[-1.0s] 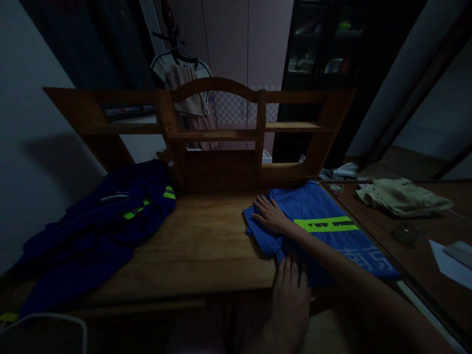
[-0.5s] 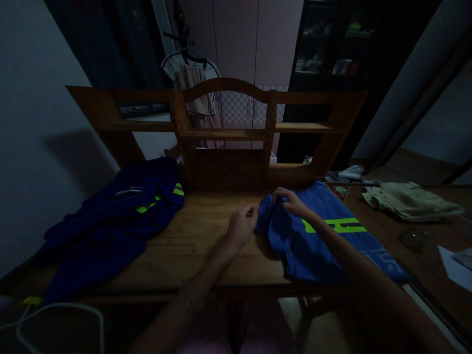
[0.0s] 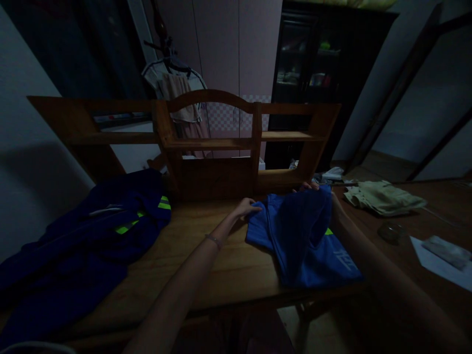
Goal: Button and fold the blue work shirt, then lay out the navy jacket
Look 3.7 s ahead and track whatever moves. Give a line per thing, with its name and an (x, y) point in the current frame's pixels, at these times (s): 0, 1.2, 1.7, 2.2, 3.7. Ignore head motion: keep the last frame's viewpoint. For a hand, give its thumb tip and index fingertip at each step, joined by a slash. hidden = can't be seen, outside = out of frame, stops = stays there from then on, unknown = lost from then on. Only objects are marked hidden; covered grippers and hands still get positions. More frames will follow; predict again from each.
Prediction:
blue work shirt with neon stripe: (306, 238) (311, 239) (314, 240) (311, 239) (316, 237)
left hand: (262, 210)/(259, 207) (257, 206)/(258, 218) (255, 220)/(257, 226) unknown
right hand: (315, 188)/(318, 190) (299, 187)/(299, 188) (258, 203)/(259, 205) (247, 204)/(250, 203) (281, 264)/(275, 264)

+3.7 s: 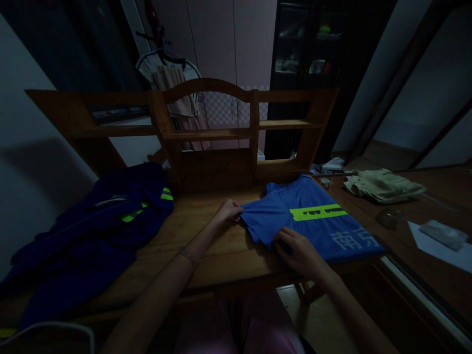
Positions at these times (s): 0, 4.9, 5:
left hand: (243, 210)/(242, 211) (78, 222)/(83, 219) (78, 222)/(83, 219)
right hand: (279, 244)/(274, 244) (254, 210)/(254, 203) (254, 210)/(254, 203)

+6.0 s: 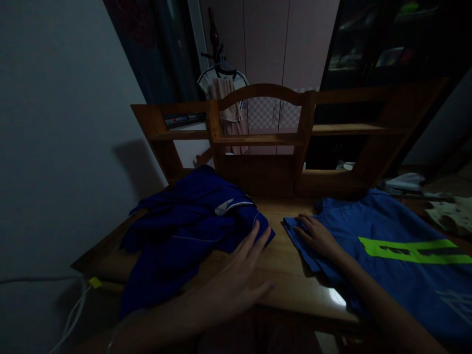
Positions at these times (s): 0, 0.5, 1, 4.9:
navy jacket with reflective stripes: (188, 226) (190, 226) (190, 224) (347, 219)
left hand: (275, 290)/(267, 233) (191, 206)/(190, 187) (167, 188)/(164, 185) (278, 69)/outside

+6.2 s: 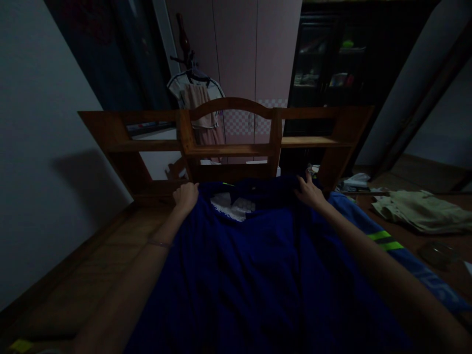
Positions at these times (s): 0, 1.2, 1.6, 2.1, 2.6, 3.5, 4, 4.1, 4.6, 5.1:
left hand: (198, 184)/(193, 189) (248, 220)/(250, 214) (245, 217)/(246, 218) (228, 208)/(228, 200) (231, 213)/(229, 198) (233, 215)/(234, 211) (234, 215)/(235, 208) stops
right hand: (295, 188)/(298, 176) (333, 265)/(330, 258) stops

